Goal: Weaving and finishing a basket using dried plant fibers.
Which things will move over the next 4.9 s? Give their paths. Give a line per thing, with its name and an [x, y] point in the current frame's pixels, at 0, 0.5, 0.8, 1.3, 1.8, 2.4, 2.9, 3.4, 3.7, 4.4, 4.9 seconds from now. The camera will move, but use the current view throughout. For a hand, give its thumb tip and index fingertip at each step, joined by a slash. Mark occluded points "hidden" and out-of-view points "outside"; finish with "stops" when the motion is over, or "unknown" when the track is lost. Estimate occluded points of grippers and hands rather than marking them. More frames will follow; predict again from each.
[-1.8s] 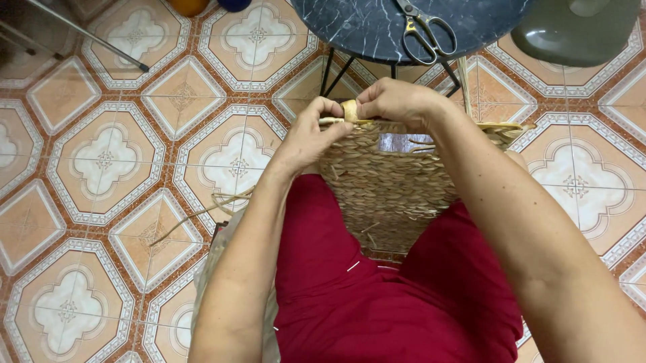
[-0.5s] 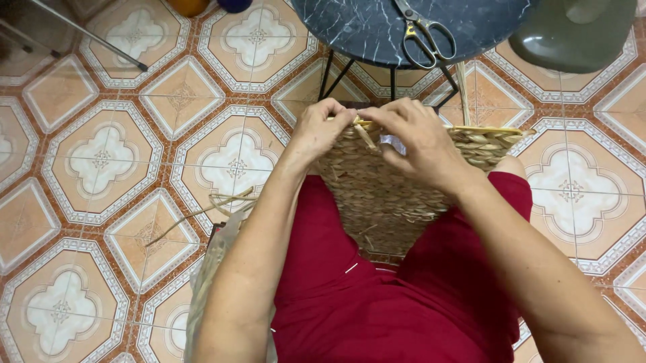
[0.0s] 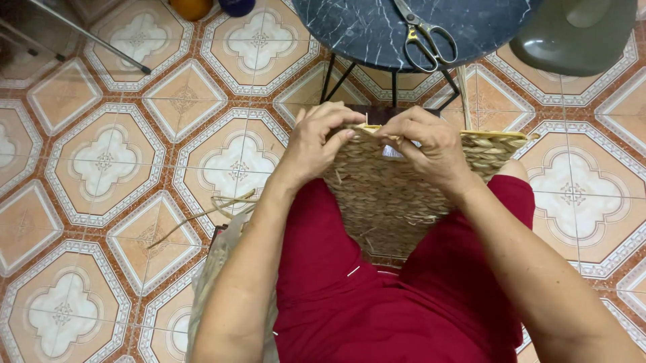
left hand: [355, 132]/[360, 121] [353, 128]/[363, 121] [353, 114]/[355, 123] [370, 128]/[361, 124] [369, 134]/[354, 122] [363, 120]/[359, 127] [365, 114]/[359, 123] [358, 125]/[362, 119] [360, 129]/[364, 120] [373, 118]/[366, 124] [373, 134]/[367, 130]
right hand: [387, 139]/[378, 131] [381, 126]/[376, 121] [370, 88]/[362, 58] [372, 107]/[369, 107] [368, 117]/[366, 115] [373, 125]/[375, 128] [371, 138]/[375, 130] [385, 146]/[382, 121] [384, 152]/[376, 134] [384, 117]/[375, 105] [380, 123]/[375, 118]

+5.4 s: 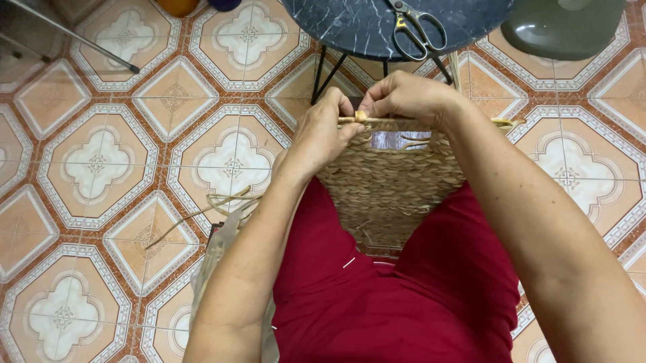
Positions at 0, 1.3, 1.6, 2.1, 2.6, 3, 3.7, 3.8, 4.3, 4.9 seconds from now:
left hand: [362, 128]/[344, 115] [360, 123]/[351, 117] [359, 107]/[352, 113] [360, 111]/[356, 121] [358, 112]/[351, 124] [356, 114]/[351, 125] [355, 126]/[352, 122] [355, 122]/[351, 107] stops

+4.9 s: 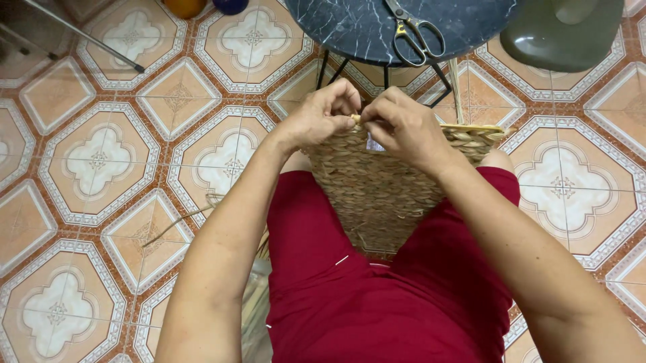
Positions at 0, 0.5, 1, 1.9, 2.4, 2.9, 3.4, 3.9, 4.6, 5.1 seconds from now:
left hand: [355, 122]/[356, 109] [354, 124]/[354, 105] [353, 127]/[353, 113] [361, 126]/[354, 123] [349, 132]/[342, 129] [355, 127]/[347, 122] [352, 132]/[337, 119] [354, 132]/[349, 127] stops
right hand: [368, 126]/[369, 118] [362, 126]/[367, 116] [362, 125]/[367, 115] [371, 125]/[367, 110] [370, 125]/[368, 110] [367, 118]/[363, 112] [356, 118]/[354, 123] stops

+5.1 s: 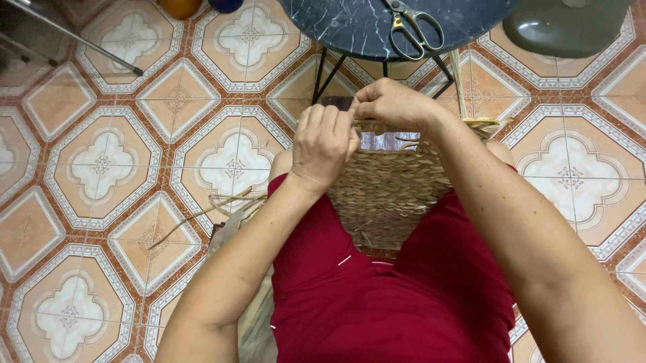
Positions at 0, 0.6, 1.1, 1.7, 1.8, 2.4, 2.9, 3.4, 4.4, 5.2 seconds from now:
left hand: [347, 121]/[342, 124] [345, 123]/[348, 113] [337, 119]/[344, 114] [358, 109]/[349, 118] [355, 112]/[346, 119] [345, 127]/[339, 124] [346, 127]/[333, 116] [352, 128]/[350, 115] [351, 119]/[345, 121] [272, 249]/[259, 238]
right hand: [353, 113]/[354, 122] [368, 118]/[356, 112] [357, 114]/[367, 109] [367, 108]/[367, 99] [370, 111]/[369, 103] [357, 113]/[355, 114] [352, 115]/[355, 121] [356, 113]/[362, 114] [349, 125]/[352, 119] [351, 124]/[357, 122]

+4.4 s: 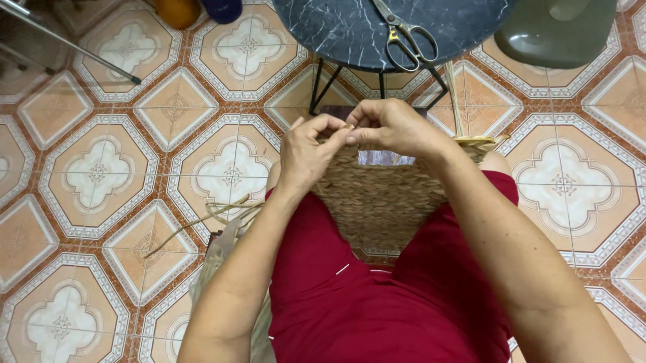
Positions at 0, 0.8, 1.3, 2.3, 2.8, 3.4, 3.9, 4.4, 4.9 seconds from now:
long dried fiber strip: hidden hidden hidden [265, 210] [244, 226] [322, 199] [320, 199] [329, 198] [456, 130]
left hand: [349, 129]/[344, 131] [270, 257]/[257, 246] [262, 245]/[261, 243] [261, 162]/[271, 160] [243, 149]/[252, 134] [358, 144]/[350, 129] [353, 133]/[352, 130] [353, 127]/[347, 122] [349, 133]/[348, 129]
right hand: [348, 136]/[351, 130] [350, 135]/[355, 132] [351, 135]/[357, 133] [354, 131]/[355, 129] [354, 129]/[356, 125] [359, 129]/[358, 122] [354, 168]/[362, 155] [383, 153]/[386, 145] [545, 115]/[549, 110]

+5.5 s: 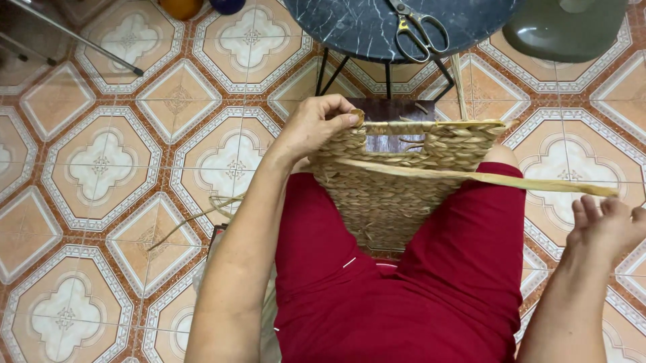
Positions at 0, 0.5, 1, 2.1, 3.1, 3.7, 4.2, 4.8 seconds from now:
metal scissors: [413, 22] [413, 22] [413, 22] [514, 57] [415, 170] [472, 111] [441, 19] [440, 13]
long dried fiber strip: [479, 177] [501, 184] [448, 93] [421, 114] [459, 124] [478, 161] stops
left hand: [356, 119]/[355, 118] [361, 118]/[357, 111] [368, 115]/[366, 110] [358, 101]/[359, 111] [352, 95]/[354, 109] [354, 96]/[354, 112] [350, 96]/[354, 114] [355, 108]/[358, 110]
right hand: [615, 204]/[641, 203] [408, 204]/[406, 197] [432, 101]/[433, 92] [469, 126]/[467, 58] [423, 182]/[398, 176] [470, 149]/[467, 107] [449, 45]/[452, 16] [383, 121]/[385, 119]

